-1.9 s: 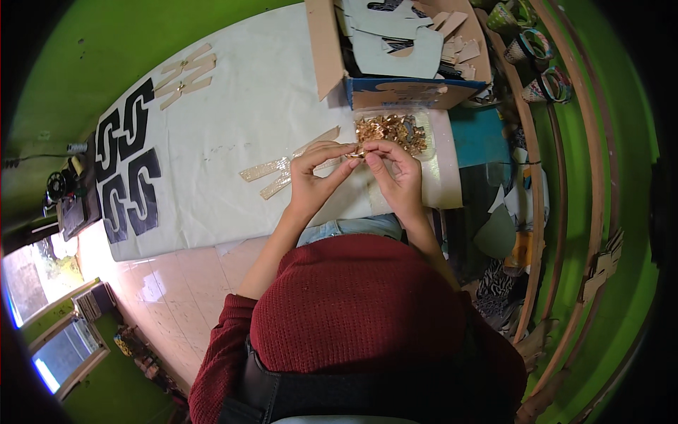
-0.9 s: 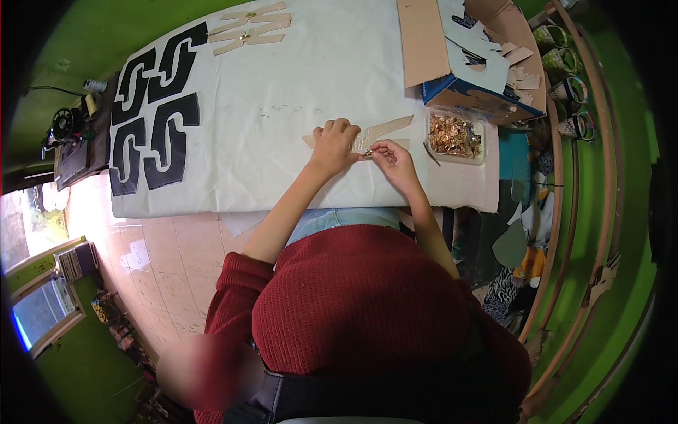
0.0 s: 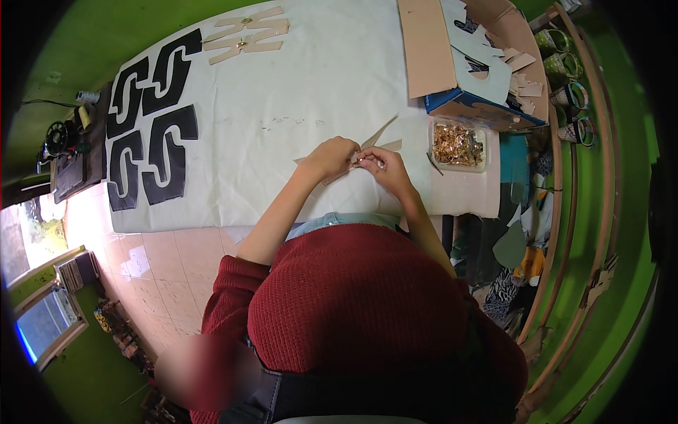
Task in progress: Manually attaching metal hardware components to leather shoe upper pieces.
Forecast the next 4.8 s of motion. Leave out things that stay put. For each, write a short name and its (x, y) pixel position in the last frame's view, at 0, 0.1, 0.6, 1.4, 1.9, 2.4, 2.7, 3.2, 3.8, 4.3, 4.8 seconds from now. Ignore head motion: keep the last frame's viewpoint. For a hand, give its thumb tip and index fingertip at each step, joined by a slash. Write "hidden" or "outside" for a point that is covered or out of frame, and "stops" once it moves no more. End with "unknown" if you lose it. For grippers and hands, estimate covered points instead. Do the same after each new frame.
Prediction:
right hand: (360, 164)/(361, 160) (361, 162)/(360, 158) (362, 157)/(367, 151) (361, 167)/(366, 160) (363, 167)/(368, 161) (368, 158)/(368, 147) (366, 159)/(365, 149) (367, 158)/(372, 135) (362, 172)/(373, 162) (362, 157)/(366, 138) (365, 161)/(364, 138)

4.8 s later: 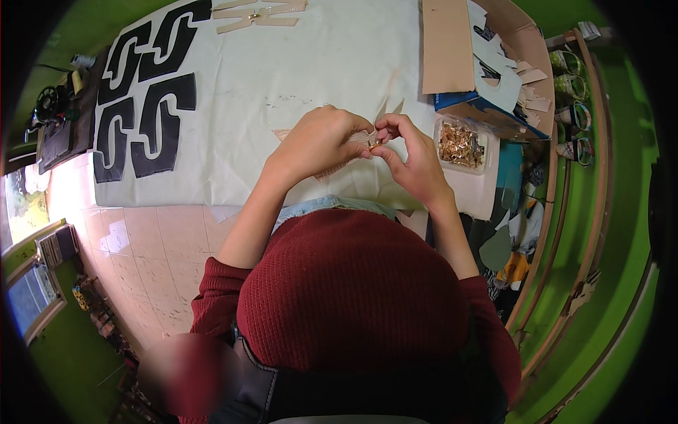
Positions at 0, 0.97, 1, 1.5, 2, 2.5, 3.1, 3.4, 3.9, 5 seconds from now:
beige H-shaped leather shoe upper: (368, 138) (371, 140) (370, 140) (369, 142) (370, 142) (379, 142) (369, 141) (372, 129) (352, 92) (355, 108)
small gold metal ornament: (372, 142) (374, 143) (373, 143) (374, 146) (374, 148) (379, 146) (372, 147) (376, 131) (349, 95) (349, 110)
left hand: (368, 154)/(367, 134) (368, 150)/(362, 141) (368, 150)/(362, 142) (371, 154)/(369, 135) (372, 159)/(374, 137) (377, 155)/(382, 140) (360, 144)/(360, 140) (364, 129)/(369, 122) (351, 104)/(328, 69) (343, 116)/(347, 94)
right hand: (377, 149)/(380, 126) (378, 147)/(388, 125) (378, 146)/(388, 124) (378, 151)/(390, 132) (377, 152)/(395, 141) (383, 153)/(391, 133) (375, 156)/(387, 156) (374, 146)/(386, 144) (355, 111)/(369, 107) (356, 120)/(365, 115)

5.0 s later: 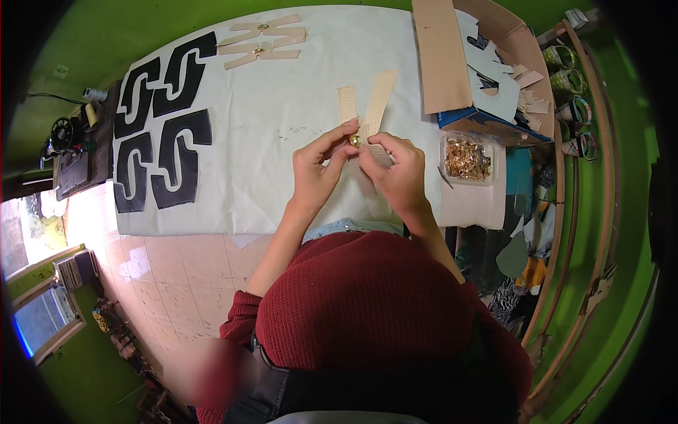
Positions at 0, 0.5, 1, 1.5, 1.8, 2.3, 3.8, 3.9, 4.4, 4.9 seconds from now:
beige H-shaped leather shoe upper: (360, 138) (357, 149) (355, 151) (344, 135) (342, 132) (339, 123) (333, 157) (338, 151) (368, 102) (353, 98)
small gold metal ornament: (355, 140) (347, 155) (344, 157) (337, 146) (338, 146) (340, 134) hidden hidden (368, 105) (355, 103)
left hand: (350, 146)/(352, 125) (341, 149)/(347, 135) (341, 155)/(344, 138) (340, 154)/(329, 128) (335, 148)/(330, 131) (324, 143)/(336, 126) (325, 165)/(324, 161) (330, 161)/(329, 157) (209, 86)/(297, 78) (339, 130)/(329, 103)
right hand: (362, 149)/(370, 143) (357, 160)/(367, 153) (356, 160)/(361, 158) (359, 146)/(358, 139) (360, 143)/(356, 144) (344, 144)/(351, 136) (358, 157)/(349, 152) (362, 151)/(356, 147) (387, 110)/(380, 106) (374, 106)/(364, 101)

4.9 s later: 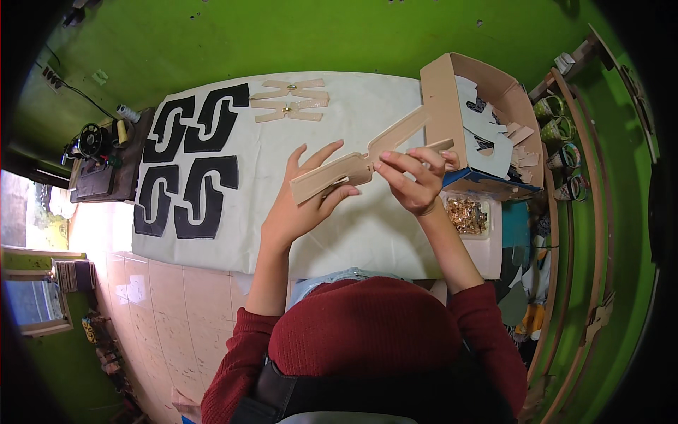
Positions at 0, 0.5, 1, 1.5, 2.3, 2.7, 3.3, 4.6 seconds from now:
beige H-shaped leather shoe upper: (369, 162) (378, 164) (354, 160) (357, 170) (368, 174) (372, 182) (375, 199) (378, 193)
small gold metal ornament: (370, 166) (380, 168) (357, 165) hidden hidden hidden hidden (380, 197)
left hand: (356, 188)/(349, 165) (375, 199)/(367, 183) (346, 165)/(351, 168) (352, 173)/(359, 170) (362, 181)/(369, 172) (366, 191)/(372, 182) (364, 217)/(375, 196) (368, 206)/(376, 200)
right hand: (384, 170)/(377, 165) (390, 170)/(382, 167) (375, 187)/(384, 168) (370, 183)/(362, 165) (375, 188)/(372, 169) (380, 195)/(378, 176) (377, 211)/(376, 191) (377, 204)/(380, 192)

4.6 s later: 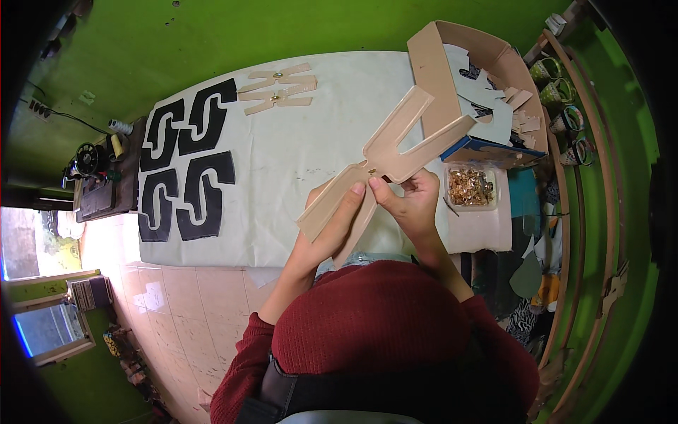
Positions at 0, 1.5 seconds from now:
beige H-shaped leather shoe upper: (370, 170) (355, 172)
small gold metal ornament: (373, 174) (357, 173)
left hand: (360, 184)/(369, 177) (343, 186)/(345, 188)

